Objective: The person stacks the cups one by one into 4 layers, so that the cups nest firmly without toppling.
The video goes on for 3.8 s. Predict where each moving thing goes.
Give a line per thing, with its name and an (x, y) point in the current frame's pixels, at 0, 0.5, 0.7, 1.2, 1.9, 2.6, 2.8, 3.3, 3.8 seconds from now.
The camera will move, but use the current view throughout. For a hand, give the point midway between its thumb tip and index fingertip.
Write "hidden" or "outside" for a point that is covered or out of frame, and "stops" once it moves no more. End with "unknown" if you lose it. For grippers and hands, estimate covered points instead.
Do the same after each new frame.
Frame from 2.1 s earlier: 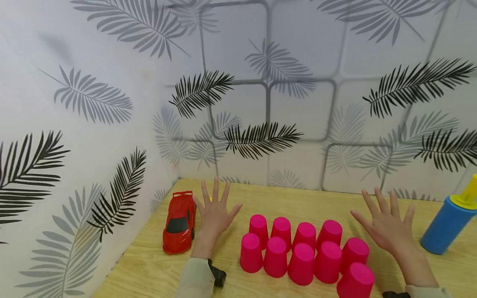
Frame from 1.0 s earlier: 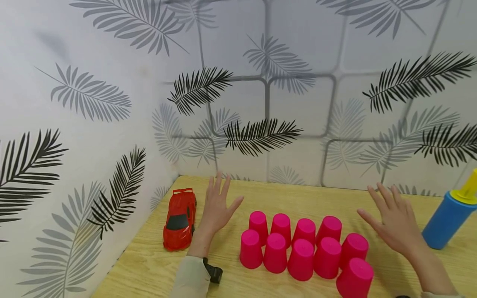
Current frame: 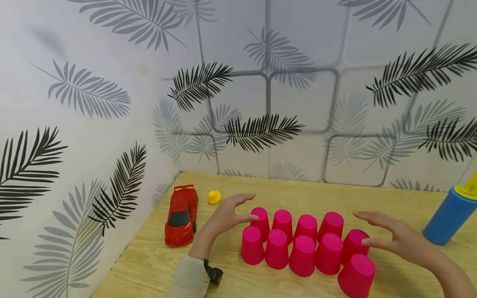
pink plastic cup: (260, 222) (260, 222) (260, 222) (260, 222) (261, 201) (275, 194) stops
left hand: (256, 202) (259, 208) (260, 209) (259, 209) (258, 190) (272, 184) (275, 186) (278, 186) (279, 183)
right hand: (349, 221) (349, 229) stops

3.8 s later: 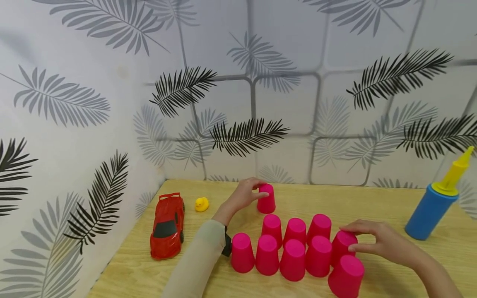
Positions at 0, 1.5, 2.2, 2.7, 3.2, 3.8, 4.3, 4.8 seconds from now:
pink plastic cup: (343, 246) (324, 199) (294, 198) (288, 199) (284, 198) (284, 198) (286, 202) (286, 202)
pink plastic cup: (271, 228) (271, 228) (271, 227) (271, 227) (271, 227) (271, 227) (269, 223) (273, 195)
left hand: (267, 187) (267, 213) (270, 218) (270, 218) (270, 218) (270, 218) (267, 212) (267, 187)
right hand: (338, 232) (327, 194) (298, 190) (289, 189) (282, 187) (282, 187) (309, 188) (332, 217)

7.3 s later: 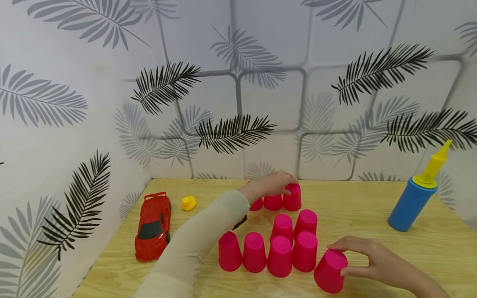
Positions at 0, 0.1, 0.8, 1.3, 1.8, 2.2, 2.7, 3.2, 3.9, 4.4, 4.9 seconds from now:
pink plastic cup: (330, 271) (330, 270) (342, 253) (346, 211) (326, 196) (318, 198) (314, 197) stops
pink plastic cup: (230, 252) (230, 252) (230, 252) (230, 252) (230, 252) (229, 251) (229, 250) (229, 251) (229, 195) (252, 174) (260, 172)
left hand: (291, 187) (291, 186) (277, 171) (242, 186) (228, 228) (228, 234) (228, 235) (227, 234) (224, 188) (248, 167) (258, 165)
right hand: (328, 251) (327, 251) (342, 238) (349, 205) (326, 188) (315, 188) (310, 186) (310, 187) (321, 190) (312, 218) (303, 235)

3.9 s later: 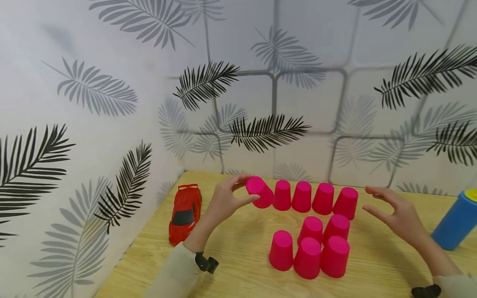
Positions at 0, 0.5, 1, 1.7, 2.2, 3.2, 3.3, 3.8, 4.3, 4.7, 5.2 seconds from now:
pink plastic cup: (260, 192) (285, 173) (293, 172) stops
pink plastic cup: (335, 256) (335, 256) (335, 256) (336, 257) (340, 257) (355, 181) (353, 180) (344, 178) (340, 177) stops
pink plastic cup: (281, 250) (281, 250) (281, 250) (281, 250) (281, 250) (281, 250) (281, 250) (280, 252) (280, 251) (280, 252) (274, 235)
left hand: (256, 184) (280, 166) (290, 165) (293, 163) (284, 162) (278, 231) (278, 232) (278, 233) (278, 233) (279, 233) (273, 219)
right hand: (356, 195) (346, 223) (336, 240) (332, 240) (341, 239) (360, 176) (357, 174) (344, 169) (337, 167) (342, 166) (349, 186)

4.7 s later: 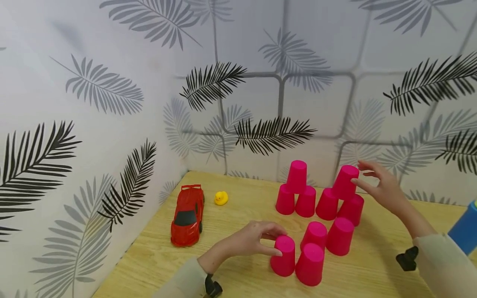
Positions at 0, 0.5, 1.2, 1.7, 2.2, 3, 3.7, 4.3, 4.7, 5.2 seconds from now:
pink plastic cup: (283, 256) (278, 239) (305, 177) (324, 173) (323, 181) stops
pink plastic cup: (340, 236) (340, 236) (340, 236) (343, 239) (345, 242) (347, 243) (353, 242) (375, 196) (371, 166) (354, 153)
left hand: (282, 237) (277, 222) (299, 171) (320, 167) (321, 173) (320, 168) (318, 173) (308, 218) (307, 241) (308, 247)
right hand: (348, 171) (355, 191) (338, 216) (338, 224) (341, 227) (344, 228) (349, 226) (381, 188) (378, 161) (356, 147)

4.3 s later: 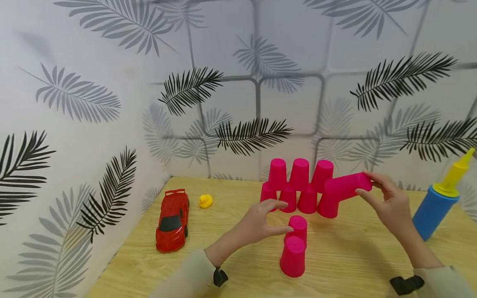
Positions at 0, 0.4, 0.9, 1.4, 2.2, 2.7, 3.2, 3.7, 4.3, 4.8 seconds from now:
pink plastic cup: (347, 187) (342, 159) (327, 149) (319, 148) (315, 149) stops
pink plastic cup: (293, 257) (293, 257) (292, 257) (284, 259) (277, 260) (268, 225) (251, 170) (269, 146) (286, 148) (289, 149)
left hand: (287, 212) (288, 234) (290, 240) (282, 241) (275, 242) (263, 214) (245, 165) (263, 143) (282, 141) (286, 139)
right hand: (352, 180) (348, 155) (328, 143) (318, 140) (310, 139) (326, 148) (319, 184) (298, 211) (295, 218) (296, 218)

